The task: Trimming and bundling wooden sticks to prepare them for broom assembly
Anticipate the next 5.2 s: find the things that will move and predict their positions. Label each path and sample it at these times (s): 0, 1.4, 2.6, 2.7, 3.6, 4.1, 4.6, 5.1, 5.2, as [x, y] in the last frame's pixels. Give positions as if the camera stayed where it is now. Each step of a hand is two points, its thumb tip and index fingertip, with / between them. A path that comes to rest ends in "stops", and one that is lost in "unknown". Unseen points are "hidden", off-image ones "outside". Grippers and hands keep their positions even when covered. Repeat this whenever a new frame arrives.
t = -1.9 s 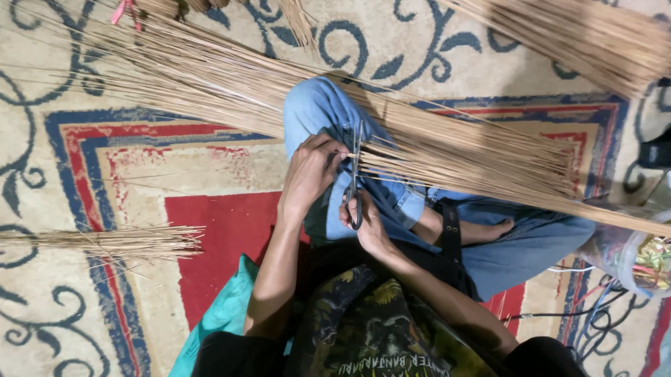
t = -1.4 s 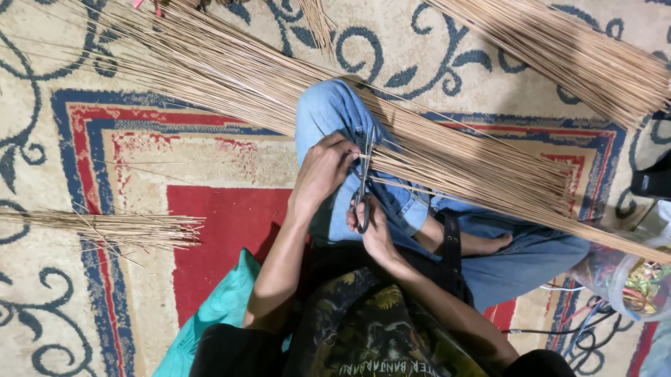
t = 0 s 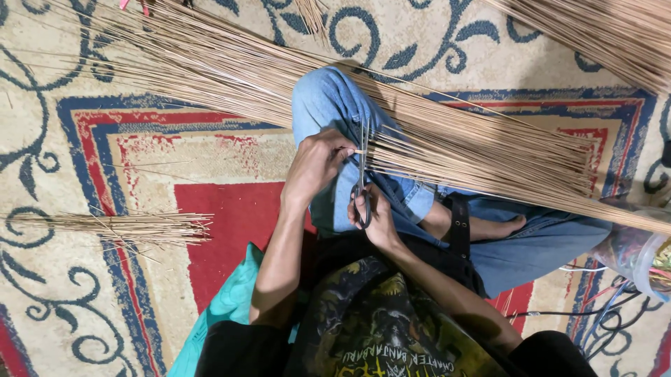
black-handled scissors: [363, 178] [446, 47] stops
long stick bundle with pink tie: [519, 188] [513, 170] stops
small bunch of short stick offcuts: [310, 15] [310, 15] outside outside outside outside outside outside outside
left hand: [354, 150]/[358, 151] [355, 59]/[359, 53] outside outside outside outside [272, 21]/[266, 10] [263, 9]/[266, 4] [280, 18]/[279, 6]
right hand: [358, 194]/[354, 198] [451, 76]/[465, 59] outside outside outside [341, 12]/outside [304, 28]/[295, 18] outside [336, 4]/outside

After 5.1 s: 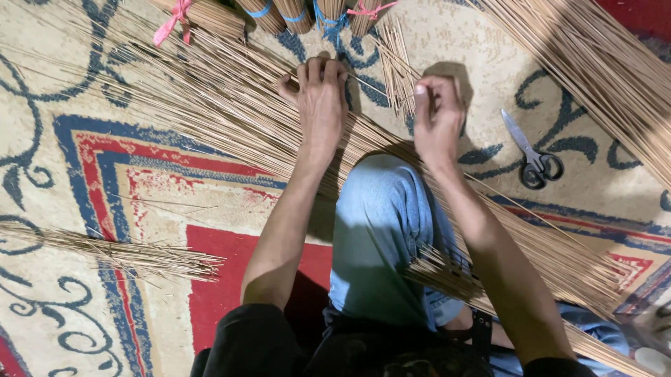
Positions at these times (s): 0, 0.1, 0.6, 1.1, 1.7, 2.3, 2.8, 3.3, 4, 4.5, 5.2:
long stick bundle with pink tie: [566, 335] [566, 335] [566, 335] [566, 335] [566, 335] [566, 335] [588, 363] [581, 327] [601, 367] outside [562, 376]
left hand: [336, 76]/[340, 70] [353, 90]/[357, 79] [371, 105]/[368, 90] [376, 88]/[378, 72] [386, 87]/[385, 63] [413, 189]/[395, 158] [496, 355]/[539, 316] [497, 298]/[487, 291] [485, 301]/[475, 299] [494, 324]/[490, 324] [484, 322]/[479, 314]
right hand: [421, 89]/[420, 87] [427, 91]/[421, 77] [416, 99]/[412, 94] [435, 78]/[433, 55] [418, 107]/[411, 73] [453, 210]/[451, 204] [548, 353]/[552, 321] [546, 323]/[549, 318] [557, 362]/[561, 347] [529, 368]/[534, 359] [512, 341]/[516, 331]

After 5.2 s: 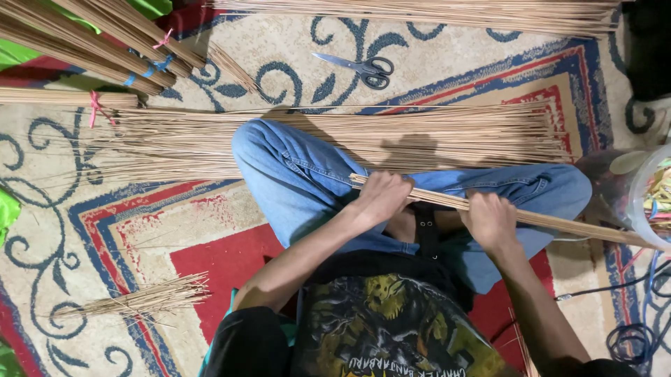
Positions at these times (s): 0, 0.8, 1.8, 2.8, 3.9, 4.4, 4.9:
long stick bundle with pink tie: [535, 219] [542, 224] [516, 215] [524, 215] [534, 219] [532, 220] [525, 222]
left hand: [406, 199]/[400, 196] [400, 209]/[384, 201] [375, 202]/[372, 187] [395, 200]/[393, 184] [398, 184]/[397, 174] [404, 195]/[405, 190] [395, 166]/[385, 176]
right hand: [463, 212]/[469, 206] [396, 210]/[402, 197] [388, 203]/[403, 208] [395, 205]/[402, 203] [408, 196]/[416, 200] [402, 206]/[407, 206] [400, 211]/[406, 211]

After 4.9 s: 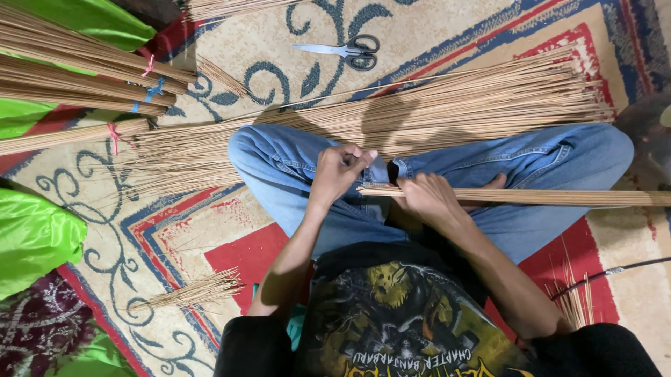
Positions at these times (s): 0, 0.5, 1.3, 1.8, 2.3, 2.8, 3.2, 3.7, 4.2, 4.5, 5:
long stick bundle with pink tie: [540, 197] [549, 197] [513, 197] [470, 193] [412, 194] [348, 193] [324, 189] [327, 189] [320, 192] [322, 190] [316, 188]
left hand: [375, 157]/[367, 168] [392, 208]/[386, 194] [380, 196]/[375, 178] [365, 190]/[362, 188] [384, 202]/[384, 194] [372, 197]/[370, 191] [379, 192]/[376, 181] [369, 195]/[371, 187] [375, 193]/[374, 189] [376, 195]/[376, 186] [386, 192]/[379, 181]
right hand: [396, 198]/[404, 197] [397, 196]/[408, 195] [422, 192]/[429, 200] [432, 204]/[441, 205] [418, 205]/[425, 202] [405, 196]/[402, 176] [400, 196]/[395, 175] [427, 199]/[431, 169] [398, 188]/[395, 182] [415, 169]/[409, 162] [415, 169]/[415, 162]

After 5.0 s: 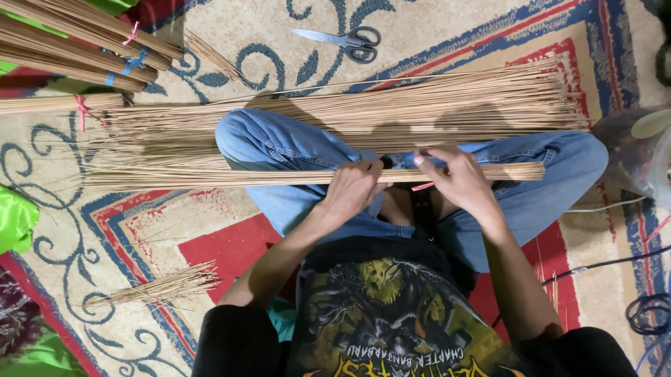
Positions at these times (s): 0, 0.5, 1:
right hand: [418, 163]/[418, 156] [406, 163]/[403, 162] [399, 163]/[400, 160]

